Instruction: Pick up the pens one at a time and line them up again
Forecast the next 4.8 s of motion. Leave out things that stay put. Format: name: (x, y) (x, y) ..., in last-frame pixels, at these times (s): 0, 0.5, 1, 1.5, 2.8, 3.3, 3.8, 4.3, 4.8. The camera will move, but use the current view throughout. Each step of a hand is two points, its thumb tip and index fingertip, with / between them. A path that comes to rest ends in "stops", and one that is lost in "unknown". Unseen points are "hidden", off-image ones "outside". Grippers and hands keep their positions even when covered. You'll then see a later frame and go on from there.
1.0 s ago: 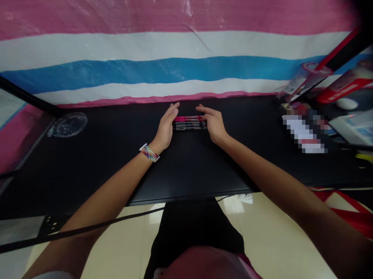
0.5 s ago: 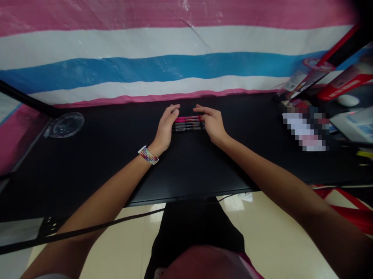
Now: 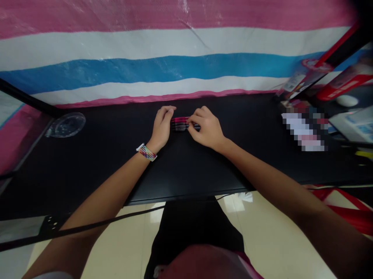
black gel pen: (186, 129) (188, 135) (186, 126) (185, 111) (185, 108) (183, 108) (185, 104) (186, 106) (185, 109)
left hand: (172, 107)/(176, 111) (175, 110)/(177, 113) (185, 120)/(185, 121) (177, 111)/(177, 110) (175, 106)/(173, 110) (170, 104)/(169, 117) (166, 107)/(166, 104) (170, 107)/(171, 110) (170, 105)/(172, 106)
right hand: (192, 124)/(188, 128) (186, 135)/(186, 135) (188, 127)/(185, 128) (195, 111)/(195, 115) (198, 108)/(198, 105) (199, 107)/(198, 103) (205, 104)/(204, 100) (205, 106)/(204, 101) (200, 108)/(198, 105)

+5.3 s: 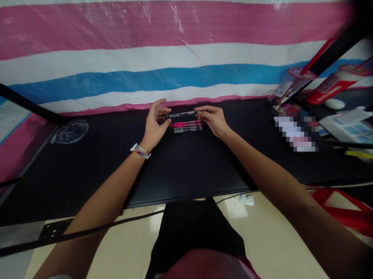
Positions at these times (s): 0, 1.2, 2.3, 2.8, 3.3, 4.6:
black gel pen: (181, 114) (180, 112) (183, 111) (183, 110) (185, 115) (186, 123)
left hand: (176, 118)/(167, 104) (169, 113)/(169, 110) (171, 115)/(170, 111) (170, 114)/(170, 111) (172, 116)/(174, 113) (169, 111)/(171, 106)
right hand: (196, 114)/(195, 110) (201, 109)/(190, 109) (200, 103)/(195, 105) (200, 103)/(194, 105) (198, 115)/(195, 114) (199, 110)/(193, 105)

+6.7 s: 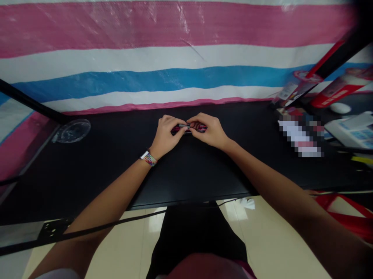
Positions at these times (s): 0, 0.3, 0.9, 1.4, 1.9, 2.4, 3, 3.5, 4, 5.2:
black gel pen: (186, 126) (189, 118) (188, 118) (185, 117) (186, 114) (187, 114) (187, 112) (188, 110) (186, 117) (188, 116)
left hand: (187, 127)/(187, 126) (178, 119)/(179, 118) (176, 120)/(179, 120) (178, 118)/(177, 117) (175, 115)/(172, 118) (173, 117)/(171, 117) (170, 114)/(169, 115) (168, 114)/(168, 111) (170, 114)/(171, 125) (176, 118)/(177, 118)
right hand: (190, 130)/(186, 126) (198, 116)/(196, 119) (198, 118)/(197, 115) (199, 116)/(198, 112) (201, 113)/(201, 111) (201, 113)/(202, 111) (204, 111)/(205, 108) (211, 109)/(211, 106) (201, 116)/(201, 112) (199, 115)/(200, 113)

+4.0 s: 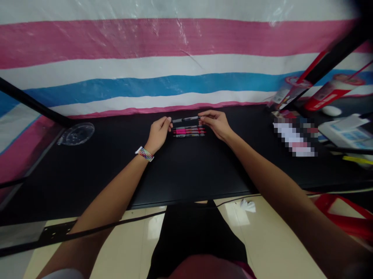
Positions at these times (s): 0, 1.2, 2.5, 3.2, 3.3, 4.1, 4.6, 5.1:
left hand: (171, 117)/(171, 128) (176, 121)/(177, 120) (178, 122)/(178, 120) (180, 124)/(180, 124) (179, 123)/(179, 123) (181, 124)/(180, 124) (176, 121)/(178, 118) (176, 126)/(179, 125)
right hand: (199, 118)/(199, 115) (198, 118)/(198, 116) (197, 114)/(194, 113) (196, 112)/(195, 114) (198, 111)/(195, 113) (197, 110)/(196, 113) (197, 118)/(197, 116) (200, 123)/(196, 124)

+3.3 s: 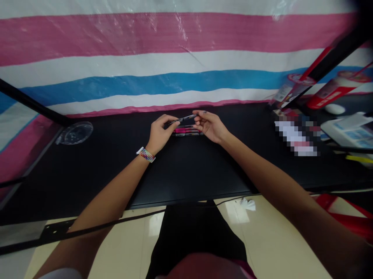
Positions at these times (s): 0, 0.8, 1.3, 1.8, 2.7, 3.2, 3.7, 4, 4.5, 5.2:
black gel pen: (188, 134) (188, 134) (188, 134) (188, 134) (185, 138) (187, 126) (188, 119) (186, 121) (185, 116) (185, 116)
left hand: (179, 122)/(179, 122) (180, 123)/(180, 123) (175, 120)/(178, 117) (175, 125)/(178, 124) (173, 119)/(175, 121) (185, 128)/(186, 127) (180, 122)/(179, 123) (175, 118)/(173, 131) (178, 118)/(175, 120) (172, 114)/(170, 123)
right hand: (198, 110)/(195, 112) (197, 109)/(195, 112) (197, 117)/(197, 115) (200, 122)/(195, 123) (190, 138)/(185, 136) (191, 126)/(188, 124) (197, 117)/(196, 116) (195, 122)/(195, 117) (198, 116)/(199, 114) (198, 115)/(199, 113)

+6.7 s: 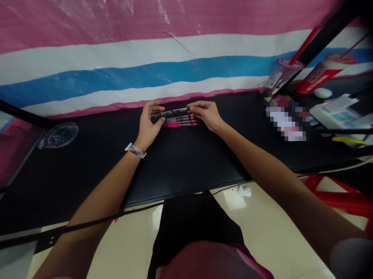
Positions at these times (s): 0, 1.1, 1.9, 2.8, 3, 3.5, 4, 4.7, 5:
black gel pen: (180, 119) (180, 119) (180, 119) (180, 119) (180, 119) (180, 119) (180, 119) (180, 128) (178, 129)
black gel pen: (180, 117) (180, 117) (180, 117) (180, 117) (180, 117) (180, 117) (180, 117) (180, 125) (177, 126)
black gel pen: (174, 112) (177, 110) (176, 108) (179, 108) (178, 110) (178, 114) (179, 114) (179, 122) (176, 123)
pink gel pen: (181, 122) (181, 122) (181, 122) (181, 122) (181, 122) (181, 122) (181, 122) (181, 131) (178, 132)
pink gel pen: (181, 126) (181, 126) (181, 126) (181, 126) (181, 126) (181, 126) (181, 126) (181, 133) (178, 134)
left hand: (170, 115)/(162, 105) (165, 114)/(165, 112) (164, 113)/(164, 110) (167, 115)/(166, 112) (166, 114)/(167, 110) (165, 117)/(167, 114) (163, 111)/(163, 106) (166, 115)/(173, 115) (161, 114)/(169, 118)
right hand: (187, 108)/(188, 107) (194, 103)/(185, 104) (194, 104)/(187, 100) (194, 97)/(190, 101) (188, 107)/(187, 107) (192, 112)/(188, 113) (194, 107)/(188, 104) (189, 116)/(182, 113) (186, 119)/(182, 120)

